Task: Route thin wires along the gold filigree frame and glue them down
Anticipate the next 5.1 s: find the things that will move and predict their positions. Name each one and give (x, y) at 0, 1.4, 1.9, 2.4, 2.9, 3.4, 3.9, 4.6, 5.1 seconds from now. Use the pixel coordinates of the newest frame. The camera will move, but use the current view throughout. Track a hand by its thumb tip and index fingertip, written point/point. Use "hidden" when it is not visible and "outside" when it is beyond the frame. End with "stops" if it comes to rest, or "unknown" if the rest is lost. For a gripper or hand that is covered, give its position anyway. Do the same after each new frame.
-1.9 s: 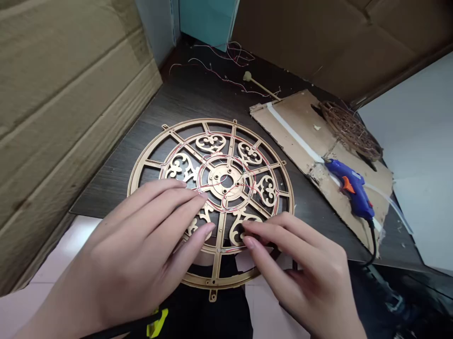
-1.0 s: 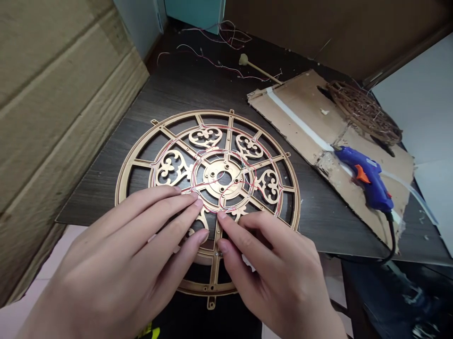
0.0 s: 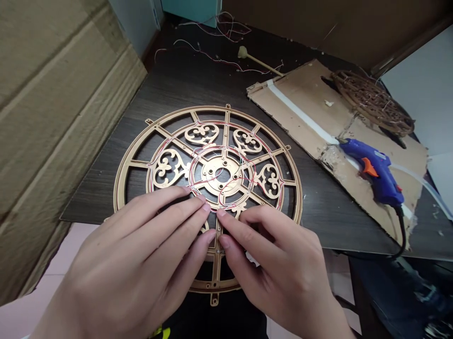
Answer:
left hand: (195, 234)/(209, 218) (194, 227)/(213, 212) (198, 226)/(214, 213) (199, 226)/(214, 213) (203, 228)/(217, 214) (206, 223)/(213, 225) (205, 222)/(216, 221) (205, 221)/(211, 226) (205, 221)/(214, 225)

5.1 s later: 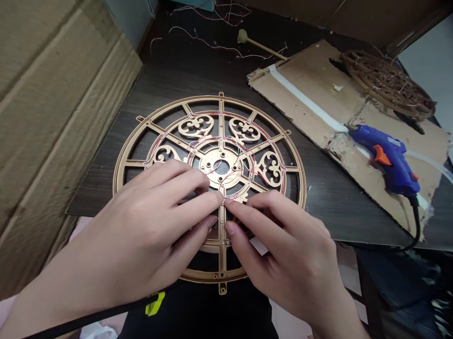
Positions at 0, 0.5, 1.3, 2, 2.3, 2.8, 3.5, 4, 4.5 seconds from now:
gold filigree round frame: (219, 170) (220, 171) (220, 171) (220, 171) (220, 171) (220, 171) (214, 177) (222, 185) (226, 189)
left hand: (206, 213)/(215, 217) (206, 213)/(215, 214) (208, 213)/(216, 211) (206, 212)/(216, 210) (206, 211)/(217, 211) (207, 212)/(215, 212) (209, 232)/(224, 220) (212, 244)/(247, 236) (247, 221)/(255, 208)
right hand: (234, 220)/(224, 207) (233, 222)/(222, 204) (231, 219)/(222, 206) (233, 223)/(221, 207) (232, 224)/(221, 206) (229, 223)/(217, 207) (260, 223)/(247, 211) (273, 215)/(277, 213) (347, 196)/(311, 177)

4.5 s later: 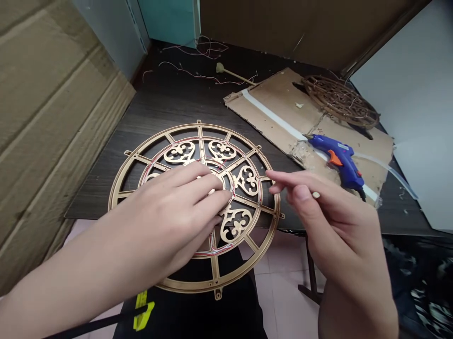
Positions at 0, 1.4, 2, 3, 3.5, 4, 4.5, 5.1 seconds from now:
thin wooden stick: (311, 194) (274, 195) (272, 204) (266, 212) (268, 212) (272, 212) (270, 210) (272, 205)
left hand: (219, 215)/(228, 205) (221, 203)/(234, 196) (225, 203)/(228, 203) (224, 204)/(227, 207) (226, 203)/(223, 209) (229, 204)/(228, 204) (231, 204)/(236, 198) (229, 199)/(227, 203)
right hand: (288, 189)/(263, 177) (264, 189)/(254, 200) (261, 197)/(246, 201) (251, 202)/(242, 208) (255, 202)/(242, 208) (261, 202)/(246, 206) (259, 201)/(246, 206) (261, 197)/(247, 203)

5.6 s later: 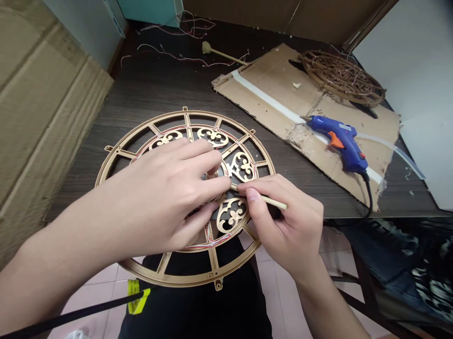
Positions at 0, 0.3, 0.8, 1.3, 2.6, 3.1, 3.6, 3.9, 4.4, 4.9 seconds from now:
gold filigree round frame: (191, 183) (191, 183) (194, 182) (194, 182) (197, 180) (199, 179) (199, 179) (200, 178) stops
left hand: (220, 195)/(221, 195) (221, 193)/(220, 194) (223, 183)/(221, 188) (221, 184)/(220, 190) (222, 182)/(227, 190) (221, 183)/(222, 192) (221, 182)/(226, 188) (218, 183)/(226, 188) (224, 184)/(231, 187) (223, 183)/(227, 188)

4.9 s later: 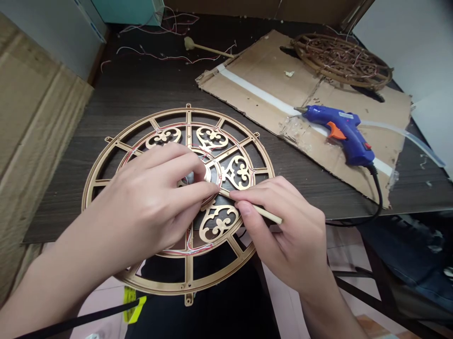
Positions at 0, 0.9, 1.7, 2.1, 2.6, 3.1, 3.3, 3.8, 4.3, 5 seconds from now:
blue hot glue gun: (343, 129) (343, 129) (343, 129) (343, 129) (343, 129) (340, 119) (393, 83) (301, 175) (287, 185) (289, 189)
thin wooden stick: (255, 207) (256, 209) (258, 209) (340, 174) outside hidden hidden hidden hidden hidden
left hand: (209, 191)/(215, 195) (210, 189)/(218, 195) (208, 189)/(215, 197) (217, 190)/(215, 197) (210, 194)/(210, 202) (209, 221)/(211, 202) (211, 222)/(213, 198) (214, 217)/(212, 193) stops

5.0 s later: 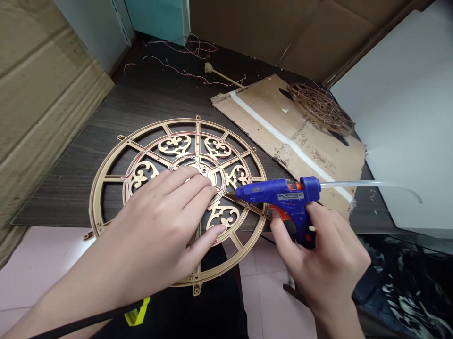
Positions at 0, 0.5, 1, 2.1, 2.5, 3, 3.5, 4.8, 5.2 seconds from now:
blue hot glue gun: (285, 199) (286, 199) (289, 201) (288, 202) (296, 201) (325, 173) (320, 175) stops
thin wooden stick: hidden hidden hidden hidden hidden hidden (287, 197) (255, 197) (255, 199)
right hand: (281, 212)/(291, 210) (282, 213)/(292, 213) (283, 213)/(294, 216) (284, 214)/(292, 221) (280, 213)/(302, 216) (338, 176)/(330, 191) (271, 189)/(257, 200) (240, 187)/(233, 201) (242, 187)/(234, 201)

